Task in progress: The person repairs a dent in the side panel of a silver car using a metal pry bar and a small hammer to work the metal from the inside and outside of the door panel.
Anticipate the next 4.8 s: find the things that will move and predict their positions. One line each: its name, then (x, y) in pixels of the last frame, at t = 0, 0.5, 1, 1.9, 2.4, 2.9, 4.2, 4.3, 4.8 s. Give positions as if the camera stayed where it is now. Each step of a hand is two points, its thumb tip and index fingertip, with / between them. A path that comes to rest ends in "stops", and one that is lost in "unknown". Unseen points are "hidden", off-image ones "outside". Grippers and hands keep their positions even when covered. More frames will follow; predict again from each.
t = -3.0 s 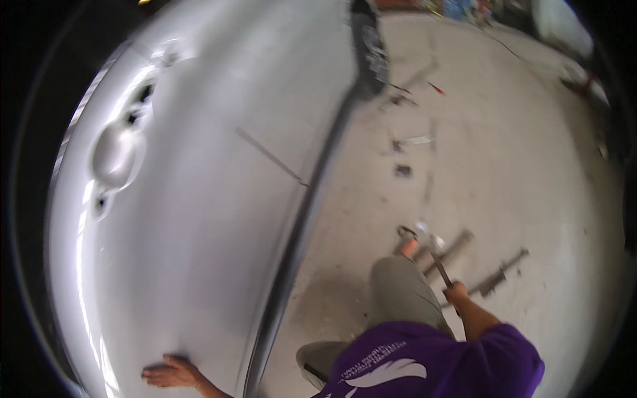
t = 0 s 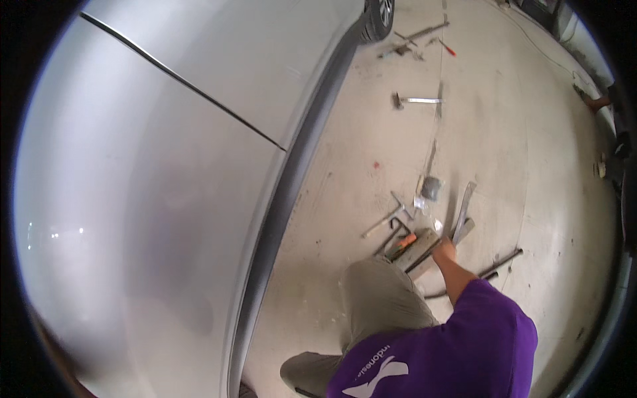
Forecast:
small T-shaped silver pick hammer: (389, 216) (393, 213) (382, 200) hidden hidden hidden hidden hidden hidden
right hand: (440, 242)/(443, 238) (373, 237)/(374, 232) (372, 204)/(375, 207) (111, 71)/(133, 2) unknown

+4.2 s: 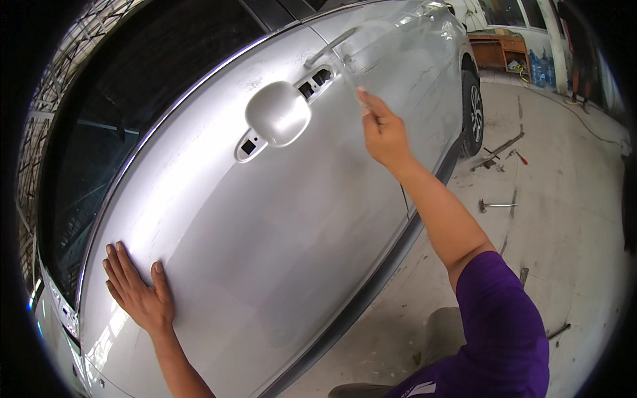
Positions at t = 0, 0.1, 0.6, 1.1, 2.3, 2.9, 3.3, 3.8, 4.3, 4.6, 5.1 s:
small T-shaped silver pick hammer: (345, 70) (350, 62) (367, 56) (358, 54) (358, 62) (378, 54) (372, 54) (357, 58) (354, 47) (362, 48) (375, 52)
right hand: (368, 107)/(362, 87) (374, 102)/(367, 82) (375, 97)/(369, 80) (380, 87)/(376, 71) (382, 95)/(377, 76) (382, 101)/(379, 80) (385, 97)/(381, 78) (380, 94)/(372, 76) (378, 84)/(372, 69) (381, 88)/(377, 70) (384, 97)/(381, 78)

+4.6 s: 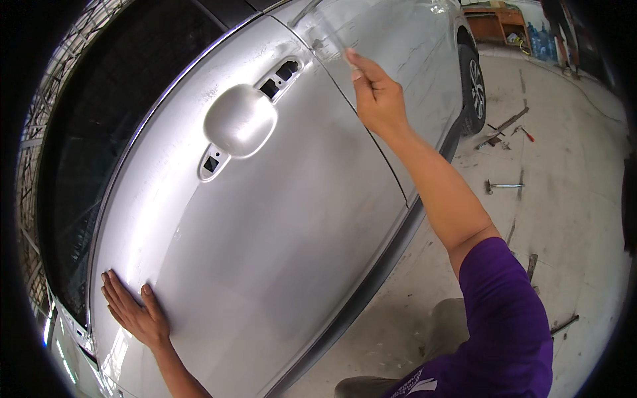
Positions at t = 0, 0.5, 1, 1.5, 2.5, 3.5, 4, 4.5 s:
small T-shaped silver pick hammer: (330, 32) (346, 35) (347, 35) (327, 49) (324, 39) (347, 65) (349, 79) (351, 65)
right hand: (358, 75)/(351, 55) (362, 85)/(356, 64) (353, 87)/(346, 68) (357, 93)/(348, 71) (357, 79)/(349, 58) (368, 106)/(362, 87) (370, 122)/(367, 98) (378, 116)/(372, 94)

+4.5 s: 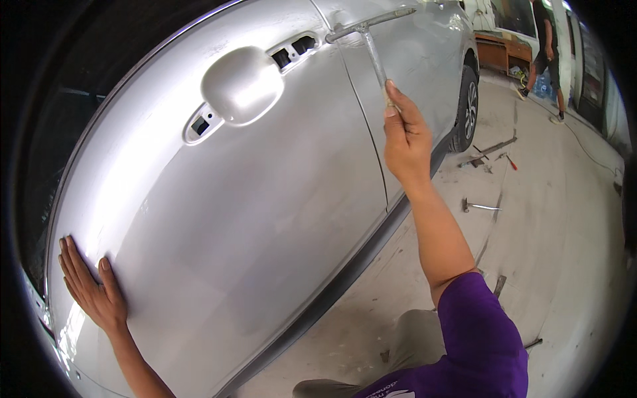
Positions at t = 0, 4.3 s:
small T-shaped silver pick hammer: (374, 55) (512, 366)
right hand: (390, 111)/(388, 88) (489, 371)/(487, 377)

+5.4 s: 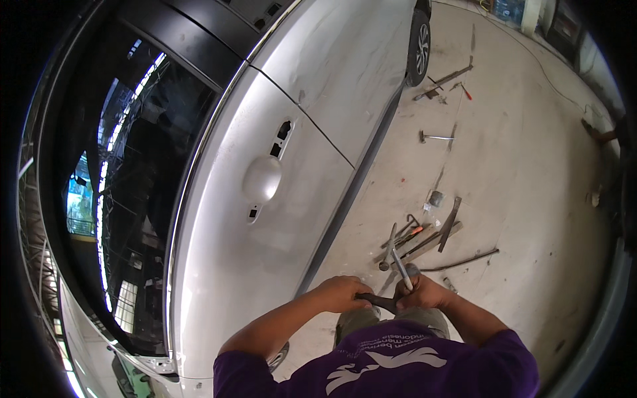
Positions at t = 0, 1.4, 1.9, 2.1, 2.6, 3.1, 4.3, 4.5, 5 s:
small T-shaped silver pick hammer: (398, 263) (447, 254) (439, 231) (441, 244) (457, 326) (482, 326) (517, 303) (519, 301) (525, 304)
short dark flat steel bar: (376, 300) (411, 280) (371, 250) (339, 225) (339, 275) (368, 260) (453, 208) (445, 214) (442, 233)
left hand: (368, 308)/(367, 296) (398, 287)/(394, 289) (379, 268)/(374, 268) (347, 242)/(344, 244) (332, 285)/(326, 282) (364, 268)/(354, 273) (446, 217)/(442, 226) (441, 221)/(437, 228) (445, 248)/(432, 248)
right hand: (399, 307)/(411, 297) (427, 281)/(422, 272) (423, 257)/(417, 252) (429, 267)/(426, 268) (449, 335)/(446, 341) (474, 337)/(472, 345) (515, 313)/(514, 322) (517, 312)/(517, 320) (523, 315)/(525, 322)

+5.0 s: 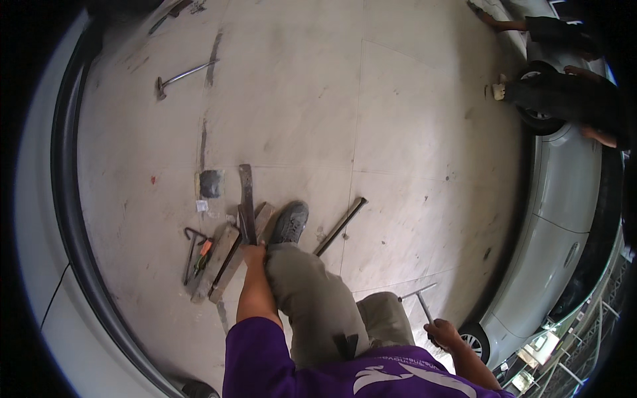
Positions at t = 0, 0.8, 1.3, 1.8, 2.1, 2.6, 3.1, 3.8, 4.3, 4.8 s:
small T-shaped silver pick hammer: (424, 305) (425, 315) (443, 378) outside hidden outside outside outside outside outside
long flat steel pry bar: (247, 204) (232, 254) outside hidden hidden hidden hidden hidden hidden hidden
short dark flat steel bar: (244, 227) (236, 229) (230, 230) stops
left hand: (263, 242)/(245, 247) (235, 286)/(232, 289) outside unknown
right hand: (426, 327)/(431, 335) (423, 338)/(426, 342) outside/(416, 381) outside unknown

